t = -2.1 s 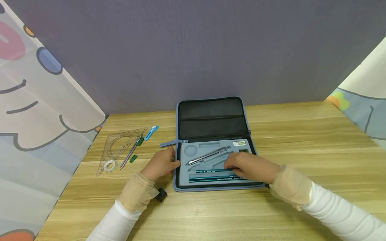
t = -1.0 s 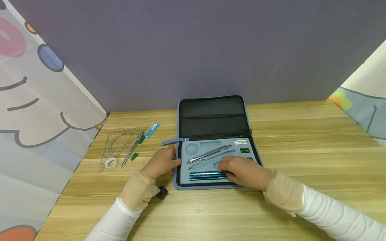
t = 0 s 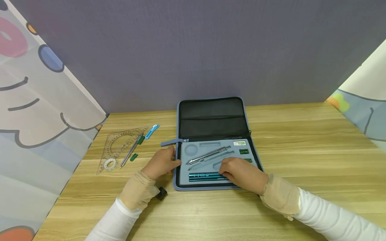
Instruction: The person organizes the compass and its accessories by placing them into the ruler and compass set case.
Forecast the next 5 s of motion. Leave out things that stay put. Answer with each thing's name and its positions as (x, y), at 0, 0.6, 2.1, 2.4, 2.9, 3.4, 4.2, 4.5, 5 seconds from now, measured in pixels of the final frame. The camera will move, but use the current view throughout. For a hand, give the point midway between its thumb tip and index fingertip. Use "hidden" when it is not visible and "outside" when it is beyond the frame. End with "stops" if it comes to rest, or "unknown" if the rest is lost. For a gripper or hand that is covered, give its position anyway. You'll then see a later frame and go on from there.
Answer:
left hand: (176, 162) (176, 162) (176, 162) (175, 162) (175, 162) (176, 162) (173, 157) (165, 146) (154, 134)
right hand: (222, 180) (222, 179) (229, 176) (238, 167) (258, 152) (259, 158) stops

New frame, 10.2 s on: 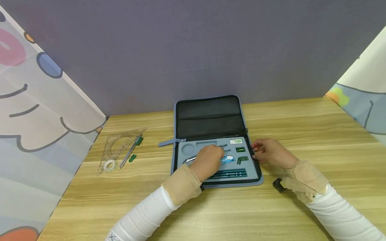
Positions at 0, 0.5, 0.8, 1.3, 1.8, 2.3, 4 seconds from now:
small green lead case: (139, 141) (139, 141) (139, 141) (139, 141) (140, 140) (140, 140) (176, 138)
left hand: (218, 163) (221, 163) (216, 159) (175, 148) (140, 142) (131, 146) (173, 141)

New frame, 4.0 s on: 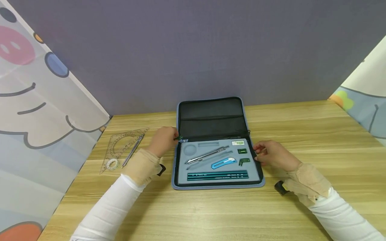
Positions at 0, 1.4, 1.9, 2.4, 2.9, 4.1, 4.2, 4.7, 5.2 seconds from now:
small green lead case: (178, 138) (202, 145) stops
left hand: (175, 141) (201, 146) (201, 146) (204, 146) (200, 146) (196, 145) (191, 143) (160, 146) (135, 155)

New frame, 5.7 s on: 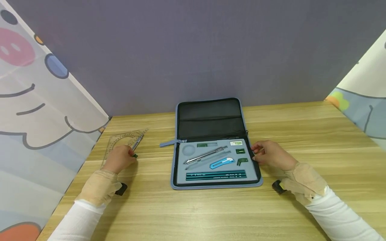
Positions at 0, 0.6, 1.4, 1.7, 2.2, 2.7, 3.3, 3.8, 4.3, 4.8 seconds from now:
small green lead case: (134, 156) (136, 154) (170, 143) (184, 144) (198, 143) (208, 143) (215, 143) stops
left hand: (129, 160) (132, 159) (166, 147) (182, 148) (198, 147) (207, 146) (214, 146) stops

